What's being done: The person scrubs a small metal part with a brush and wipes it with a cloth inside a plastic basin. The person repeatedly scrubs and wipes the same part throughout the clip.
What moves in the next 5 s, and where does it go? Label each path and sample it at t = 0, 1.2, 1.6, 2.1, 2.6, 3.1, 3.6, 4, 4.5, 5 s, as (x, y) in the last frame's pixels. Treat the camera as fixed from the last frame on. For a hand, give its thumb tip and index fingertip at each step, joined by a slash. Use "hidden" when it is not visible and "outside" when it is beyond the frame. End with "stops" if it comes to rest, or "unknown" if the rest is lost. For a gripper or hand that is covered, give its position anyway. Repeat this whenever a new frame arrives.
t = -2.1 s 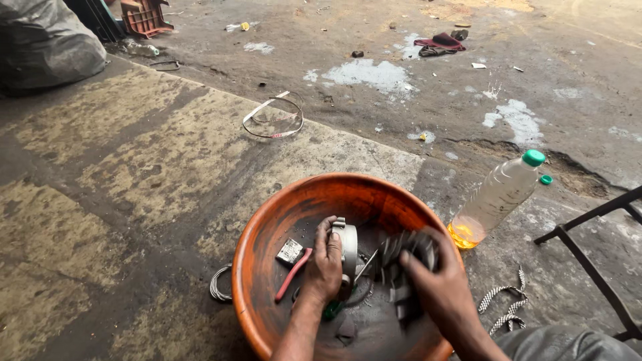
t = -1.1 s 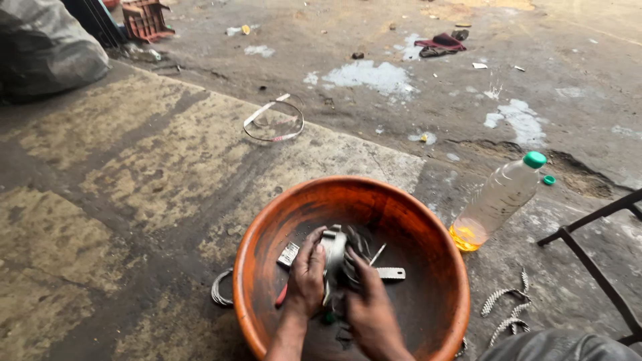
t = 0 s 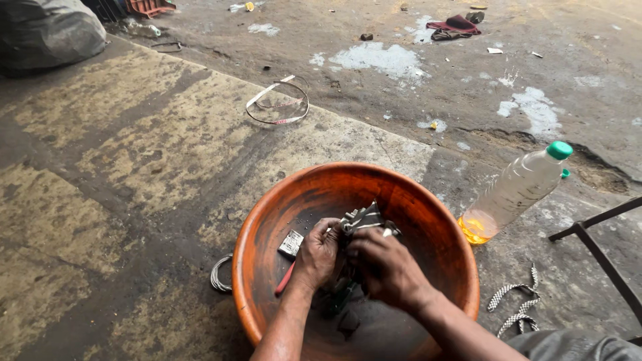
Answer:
round silver metal part: (341, 244) (348, 251) (363, 247) (357, 246) (359, 247) (357, 249) (357, 252) (356, 247) (363, 246) (368, 248)
black cloth with white stripes: (361, 231) (387, 305) stops
small dark scrubbing pad: hidden hidden (381, 231) (374, 251) (381, 240) (377, 231) (381, 224) (378, 238) (384, 238) (392, 244)
left hand: (342, 225)/(344, 225) (347, 226)/(348, 229) (361, 234)/(362, 236) (351, 230)/(358, 229) (353, 231)/(359, 231) (352, 231)/(358, 231) (353, 230)/(358, 241) (348, 227)/(354, 240) (358, 230)/(360, 238) (361, 234)/(362, 238)
right hand: (362, 260)/(354, 245) (384, 283)/(375, 272) (376, 228)/(376, 229) (370, 241)/(373, 240) (374, 233)/(375, 233) (375, 227)/(376, 228) (378, 228)/(379, 228) (370, 234)/(371, 234) (377, 229)/(380, 226) (378, 232)/(381, 229)

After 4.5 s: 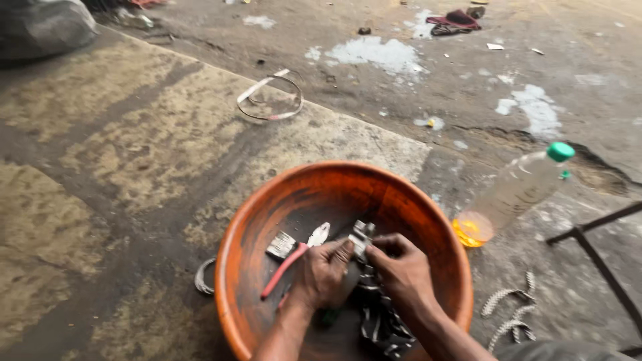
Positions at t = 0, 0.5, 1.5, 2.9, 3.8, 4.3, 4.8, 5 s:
round silver metal part: (355, 256) (360, 258) (357, 259) (346, 254) (350, 268) (356, 254) (360, 253) (362, 254)
small dark scrubbing pad: (377, 247) (385, 253) (378, 240) (363, 252) hidden hidden hidden hidden
left hand: (350, 239)/(352, 247) (353, 244)/(354, 247) (352, 243)/(355, 253) (336, 234)/(336, 251) (355, 293)/(354, 273) (361, 285)/(358, 259) (374, 261)/(369, 251) (377, 274)/(368, 249)
right hand: (370, 237)/(373, 234) (371, 240)/(375, 237) (371, 234)/(373, 232) (352, 259)/(356, 241) (356, 256)/(354, 250) (361, 271)/(362, 259) (360, 256)/(355, 238) (367, 249)/(364, 234)

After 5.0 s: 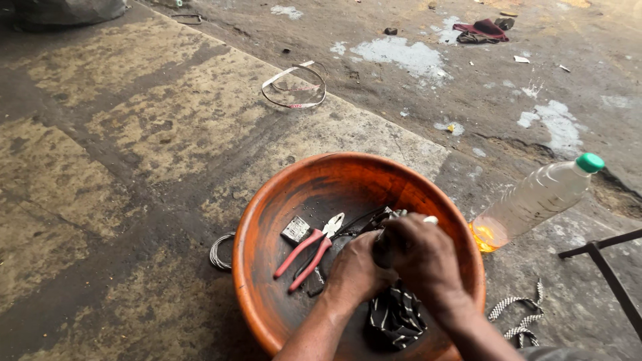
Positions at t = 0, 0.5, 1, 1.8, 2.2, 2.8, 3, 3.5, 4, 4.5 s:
round silver metal part: (383, 246) (364, 240) (379, 260) (395, 252) (393, 250) (385, 241) (387, 243) (387, 241) (377, 231) (381, 249)
small dark scrubbing pad: hidden hidden hidden (422, 255) (424, 234) (431, 231) (407, 253) (405, 256) (404, 247) (403, 238)
left hand: (396, 267)/(389, 242) (379, 254)/(363, 238) (379, 277)/(375, 228) (401, 266)/(389, 233) (401, 263)/(385, 233) (395, 254)/(377, 224) (398, 253)/(383, 225) (394, 251)/(382, 224) (384, 246)/(371, 220) (394, 255)/(388, 239)
right hand: (389, 241)/(388, 226) (399, 234)/(393, 224) (394, 223)/(397, 204) (409, 248)/(415, 247) (408, 240)/(414, 239) (413, 229)/(423, 217) (397, 248)/(400, 242) (392, 245)/(407, 245) (395, 262)/(403, 258) (393, 240)/(402, 233)

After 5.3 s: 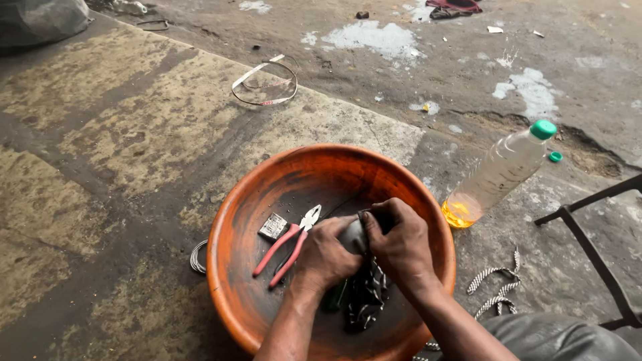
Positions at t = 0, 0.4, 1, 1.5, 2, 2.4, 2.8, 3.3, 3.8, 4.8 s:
round silver metal part: (354, 236) (359, 226) (361, 228) (362, 228) (359, 223) (355, 221) stops
small dark scrubbing pad: (376, 219) (397, 218) (394, 217) (391, 214) (398, 215) (375, 234) hidden hidden hidden hidden
left hand: (365, 241)/(360, 219) (362, 242)/(354, 209) (364, 238)/(356, 211) (362, 240)/(356, 215) (365, 237)/(352, 208) (364, 233)/(350, 206) (362, 229)/(351, 205) (364, 229)/(352, 204) (361, 225)/(350, 202) (359, 228)/(349, 207)
right hand: (368, 221)/(379, 216) (378, 213)/(386, 204) (382, 214)/(381, 209) (383, 214)/(382, 207) (383, 215)/(388, 207) (370, 234)/(369, 225) (379, 233)/(365, 217) (382, 232)/(369, 217) (380, 230)/(365, 218) (373, 237)/(360, 215)

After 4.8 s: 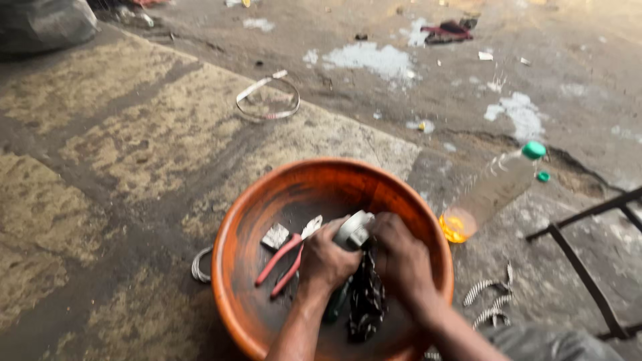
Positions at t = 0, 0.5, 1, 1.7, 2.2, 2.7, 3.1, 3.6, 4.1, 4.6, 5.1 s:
small dark scrubbing pad: hidden hidden hidden hidden hidden (369, 257) (377, 241) (376, 242) (381, 247) (380, 253) (376, 248)
left hand: (359, 240)/(349, 220) (360, 244)/(349, 219) (357, 241)/(348, 218) (353, 238)/(339, 217) (356, 241)/(342, 220) (362, 247)/(346, 220) (357, 250)/(350, 222) (361, 252)/(362, 229) (360, 252)/(359, 227) (358, 251)/(356, 223) (360, 252)/(359, 227)
right hand: (373, 249)/(361, 228) (371, 245)/(360, 228) (372, 242)/(361, 226) (370, 270)/(354, 232) (365, 269)/(350, 232) (357, 265)/(360, 251) (374, 240)/(373, 232) (363, 245)/(370, 235) (363, 245)/(370, 238) (362, 249)/(372, 239) (363, 240)/(372, 231)

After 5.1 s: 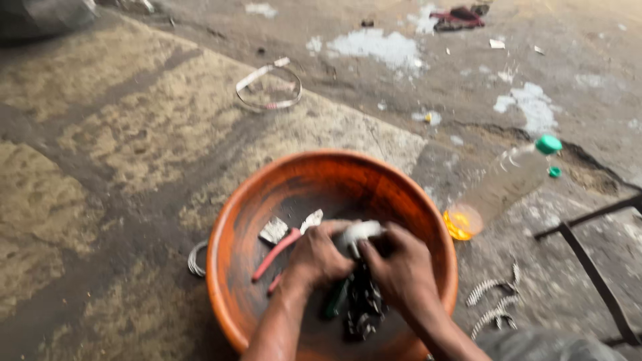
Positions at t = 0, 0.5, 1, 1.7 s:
small dark scrubbing pad: (377, 244) (372, 236) (371, 231) (389, 233)

